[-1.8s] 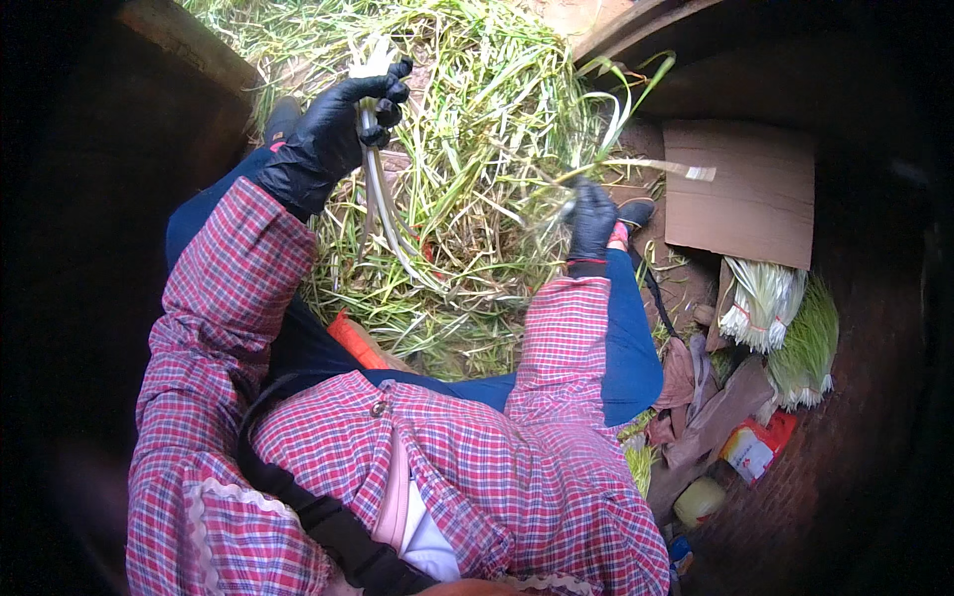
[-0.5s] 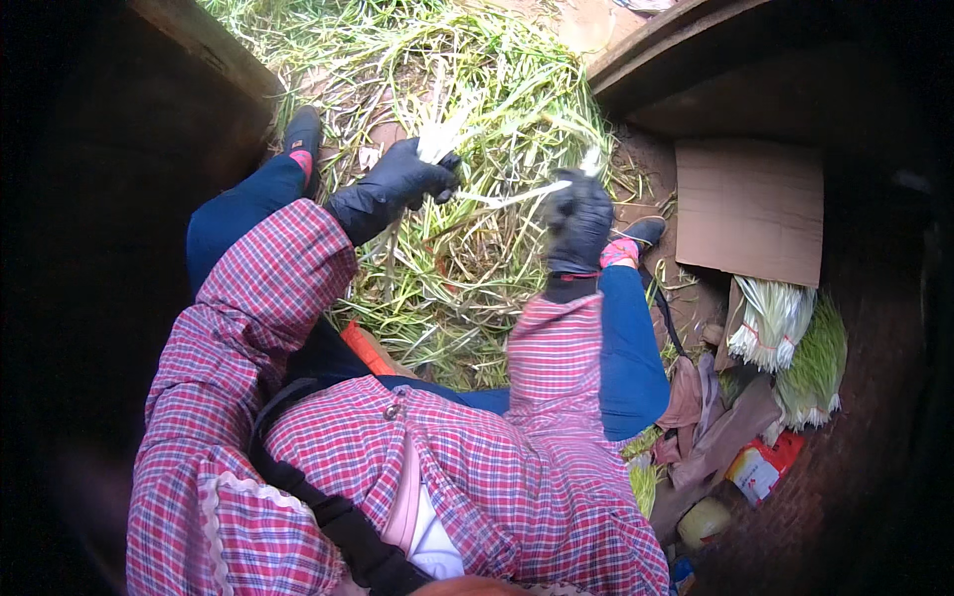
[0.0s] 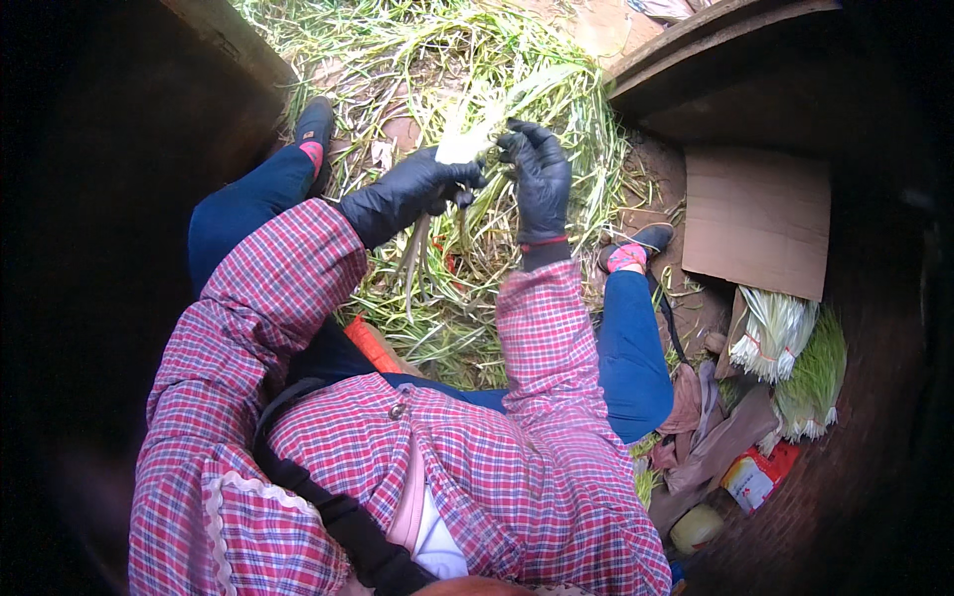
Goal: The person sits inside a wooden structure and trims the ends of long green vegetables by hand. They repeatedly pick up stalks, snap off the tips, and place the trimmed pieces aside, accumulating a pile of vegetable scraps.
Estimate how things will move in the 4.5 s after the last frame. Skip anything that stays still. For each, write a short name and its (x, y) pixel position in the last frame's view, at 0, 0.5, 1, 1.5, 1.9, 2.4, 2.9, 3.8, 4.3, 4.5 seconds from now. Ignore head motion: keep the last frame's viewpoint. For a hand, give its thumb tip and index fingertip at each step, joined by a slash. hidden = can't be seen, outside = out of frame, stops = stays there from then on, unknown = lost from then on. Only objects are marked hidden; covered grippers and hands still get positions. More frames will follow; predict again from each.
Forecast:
bunch of peeled pale stalks: (441, 176) (404, 144) (366, 117) (410, 148) (290, 74) (307, 77) (258, 69) (278, 95) (322, 81) (346, 82)
long green leafy stalk: (489, 152) (460, 171) (429, 137) (440, 166) (378, 82) (391, 89) hidden hidden hidden hidden
tangled clump of green leaves: hidden hidden hidden hidden hidden (489, 277) (482, 259) (601, 209) (584, 203) (552, 217)
left hand: (479, 169)/(477, 171) (437, 113)/(440, 121) (391, 70)/(397, 83) (451, 116)/(456, 122) (289, 24)/(314, 13) (327, 11)/(336, 16) (263, 15)/(279, 13) (255, 66)/(283, 21) (334, 40)/(352, 27) (356, 45)/(364, 29)
right hand: (502, 146)/(502, 135) (522, 236)/(510, 236) (563, 257)/(570, 259) (453, 181)/(437, 181) (570, 216)/(562, 216) (434, 168)/(439, 118) (454, 286)/(463, 258) (631, 205)/(637, 191) (644, 213)/(640, 209) (601, 221)/(613, 218)

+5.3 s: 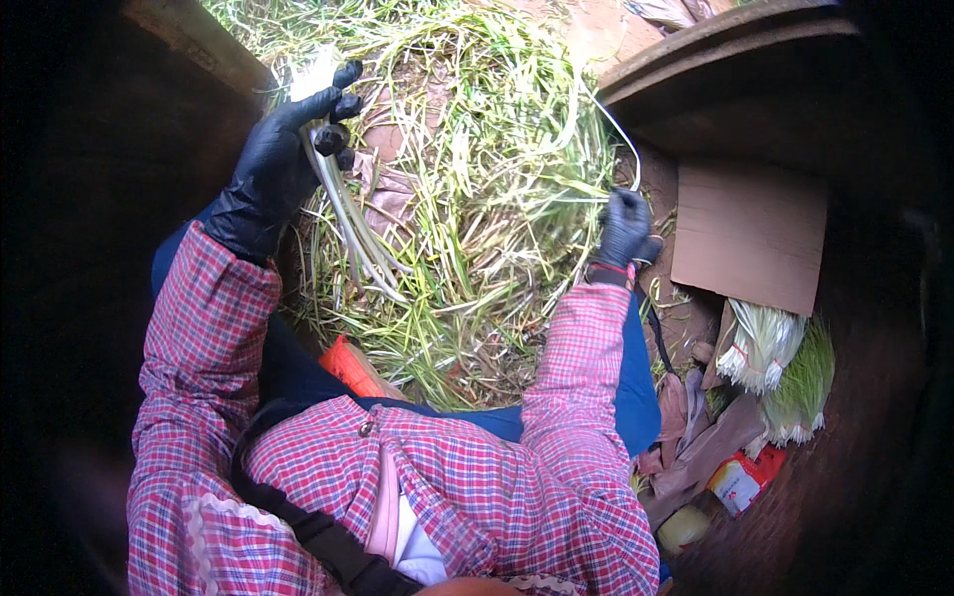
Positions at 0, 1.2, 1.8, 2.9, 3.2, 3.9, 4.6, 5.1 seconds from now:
bunch of peeled pale stalks: (315, 134) (372, 132) (427, 168) (408, 175) (424, 205) (414, 197) (380, 162) (391, 175)
long green leafy stalk: (614, 191) (645, 207) (534, 198) (464, 189) (486, 218) (483, 204) (435, 162) (435, 169)
left hand: (334, 93)/(358, 73) (396, 87)/(424, 73) (471, 166)/(470, 144) (452, 167)/(452, 157) (461, 216)/(467, 201) (453, 205)/(462, 172) (430, 148)/(431, 132) (435, 168)/(436, 149)
right hand: (610, 193)/(615, 188) (635, 216)/(653, 209) (527, 215)/(517, 204) (482, 261)/(481, 256) (509, 233)/(499, 238) (443, 246)/(437, 237) (484, 242)/(486, 250) (448, 211)/(447, 207)

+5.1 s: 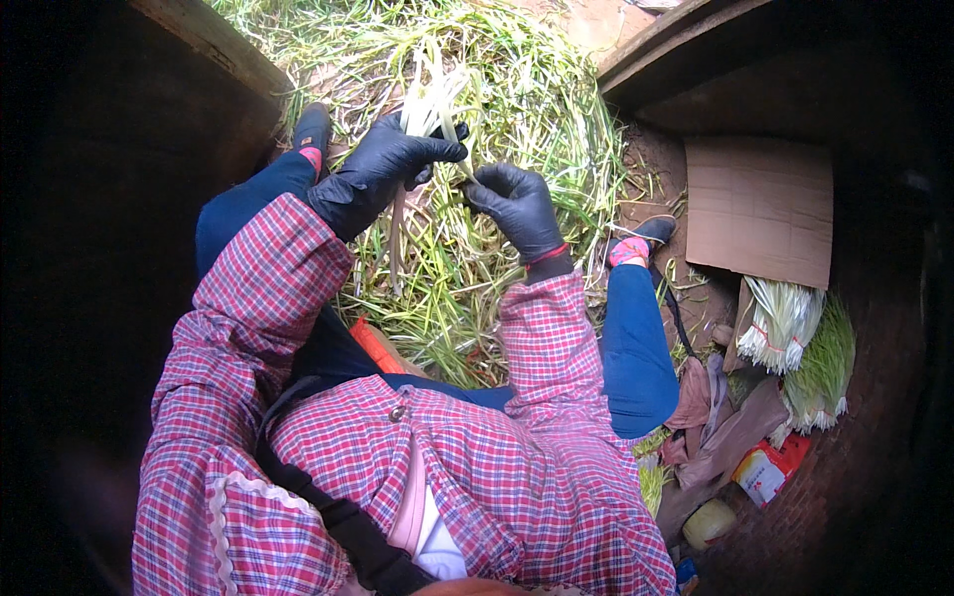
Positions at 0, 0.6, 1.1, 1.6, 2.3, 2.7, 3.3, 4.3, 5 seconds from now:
bunch of peeled pale stalks: (411, 152) (393, 135) (416, 137) (341, 102) (411, 125) (361, 83) (382, 127) (402, 122) (437, 161)
long green leafy stalk: (455, 146) (431, 133) (432, 154) (383, 140) hidden hidden hidden hidden hidden
long green leafy stalk: hidden hidden hidden hidden hidden hidden (567, 186) (609, 165) (481, 183)
left hand: (456, 142)/(455, 126) (437, 116)/(432, 101) (433, 100)/(452, 112) (332, 41)/(349, 34) (420, 89)/(448, 94) (357, 50)/(389, 40) (393, 67)/(424, 65) (422, 78)/(446, 82) (480, 167)/(471, 154)
right hand: (469, 188)/(468, 186) (503, 240)/(512, 196) (436, 200)/(427, 190) (529, 263)/(538, 245) (429, 182)/(415, 174) (468, 369)/(464, 360) (558, 213)/(561, 208) (596, 178)/(599, 182) (463, 223)/(463, 205)

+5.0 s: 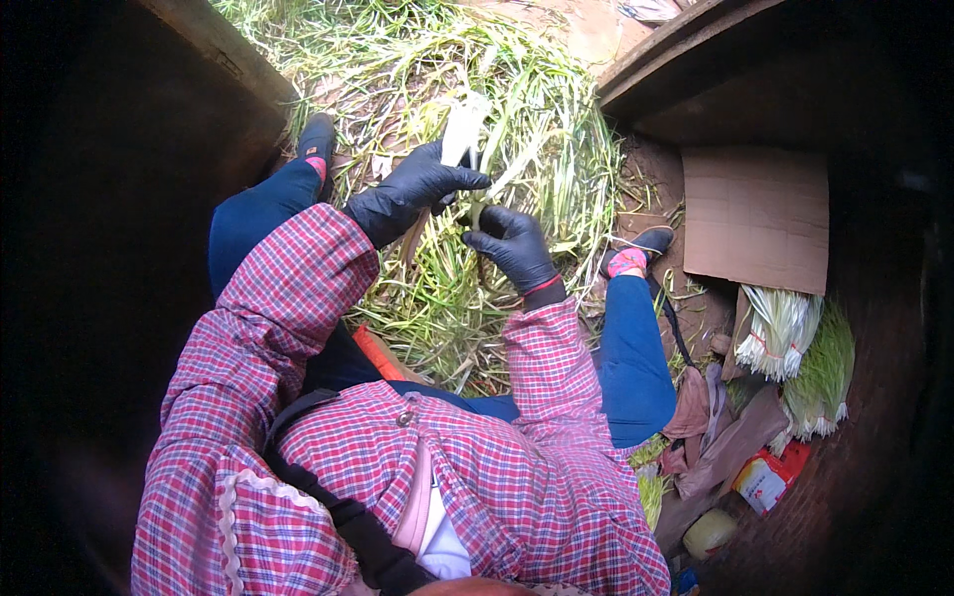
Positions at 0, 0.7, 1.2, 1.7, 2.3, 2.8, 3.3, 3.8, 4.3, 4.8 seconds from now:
bunch of peeled pale stalks: (444, 171) (425, 154) (402, 133) (403, 132) (376, 121) (423, 146) (405, 151) (447, 167) (454, 179) (446, 165)
long green leafy stalk: (486, 194) (459, 156) (449, 164) (443, 160) (430, 144) (449, 159) hidden hidden hidden hidden
long green leafy stalk: hidden hidden hidden hidden hidden hidden (579, 207) (560, 188) (495, 187) (486, 176)
left hand: (486, 178)/(477, 165) (467, 145)/(459, 141) (439, 106)/(442, 111) (440, 103)/(443, 109) (404, 87)/(421, 88) (449, 116)/(461, 112) (418, 84)/(452, 85) (483, 143)/(487, 140) (492, 180)/(487, 170) (479, 170)/(480, 143)
right hand: (468, 232)/(468, 215) (507, 219)/(502, 215) (481, 228)/(483, 226) (448, 229)/(441, 215) (528, 251)/(518, 253) (446, 211)/(448, 198) (573, 219)/(575, 216) (557, 208)/(559, 193) (526, 208)/(527, 213) (507, 211)/(502, 188)

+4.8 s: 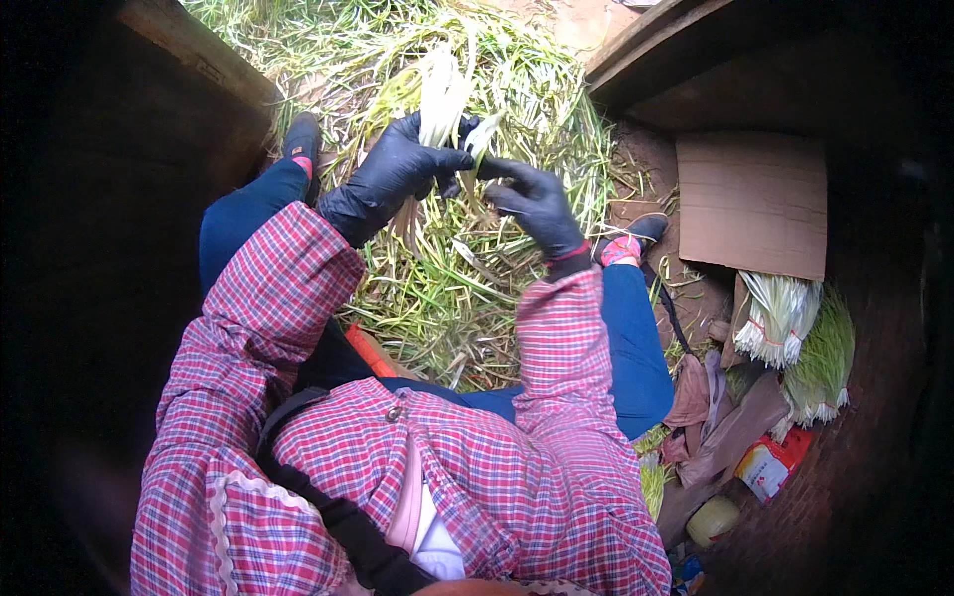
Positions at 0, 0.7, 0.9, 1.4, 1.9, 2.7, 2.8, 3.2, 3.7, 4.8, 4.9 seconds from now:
bunch of peeled pale stalks: (431, 153) (350, 107) (406, 136) (348, 106) (386, 122) (469, 280) (451, 242) (427, 145) (436, 164) (450, 189) (439, 189)
long green leafy stalk: (473, 164) (403, 115) (444, 144) (415, 126) (414, 134) hidden hidden hidden hidden hidden hidden
long green leafy stalk: hidden hidden hidden hidden hidden (619, 187) (616, 180) (483, 180) (494, 172) (487, 173) (468, 164)
left hand: (464, 157)/(465, 130) (374, 52)/(396, 50) (431, 115)/(441, 121) (367, 63)/(381, 61) (413, 90)/(428, 85) (479, 259)/(516, 287) (459, 199)/(509, 223) (476, 150)/(476, 126) (489, 167)/(477, 152) (479, 219)/(486, 195) (470, 197)/(471, 180)
right hand: (495, 199)/(490, 176) (440, 207)/(435, 195) (446, 202)/(438, 192) (550, 241)/(554, 236) (479, 177)/(474, 163) (607, 203)/(593, 199) (607, 194)/(586, 185) (488, 203)/(478, 196) (518, 182)/(514, 181) (483, 186)/(485, 182) (461, 185)/(464, 171)

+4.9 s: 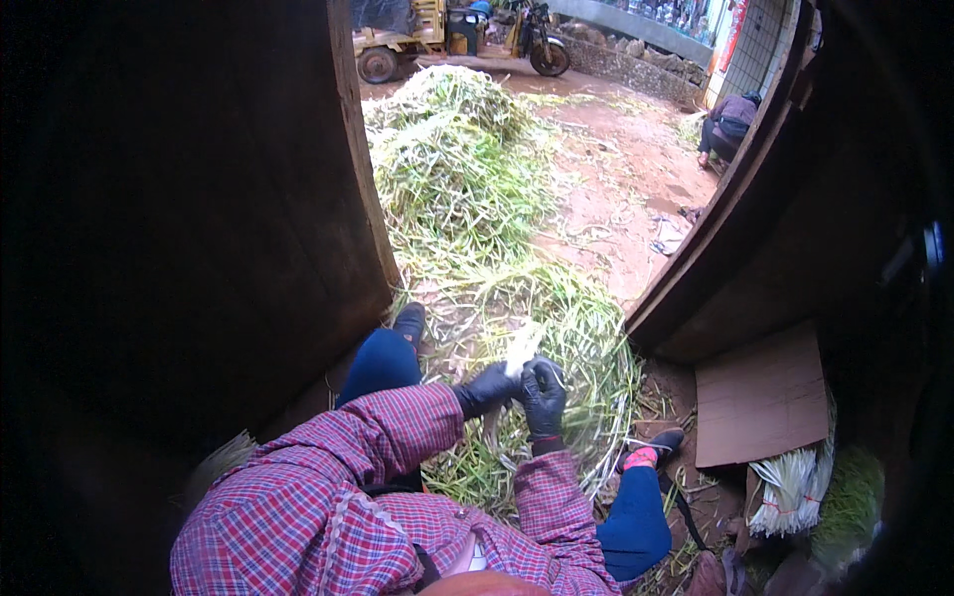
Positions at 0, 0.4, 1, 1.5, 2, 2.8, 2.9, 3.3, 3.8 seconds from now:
bunch of peeled pale stalks: (511, 375) (448, 320) (489, 354) (475, 339) (486, 359) (498, 377) (490, 369) (502, 383) (478, 371)
long green leafy stalk: (532, 362) (495, 359) (508, 375) hidden hidden hidden hidden hidden hidden
long green leafy stalk: hidden hidden hidden (594, 420) (620, 401) (525, 392) (517, 376) (529, 390) (585, 412)
left hand: (529, 383)/(531, 375) (460, 294)/(473, 303) (512, 345)/(518, 344) (495, 322)/(500, 326) (500, 328)/(518, 333) (523, 377)/(517, 371) (519, 363)/(513, 359) (530, 387)/(527, 382) (507, 369)/(507, 365)
right hand: (527, 371)/(530, 365) (570, 437)/(561, 439) (510, 396)/(503, 399) (572, 429)/(579, 431) (619, 404)/(611, 396) (542, 417)/(540, 414) (551, 428)/(553, 433) (526, 402)/(525, 402) (617, 405)/(609, 403)

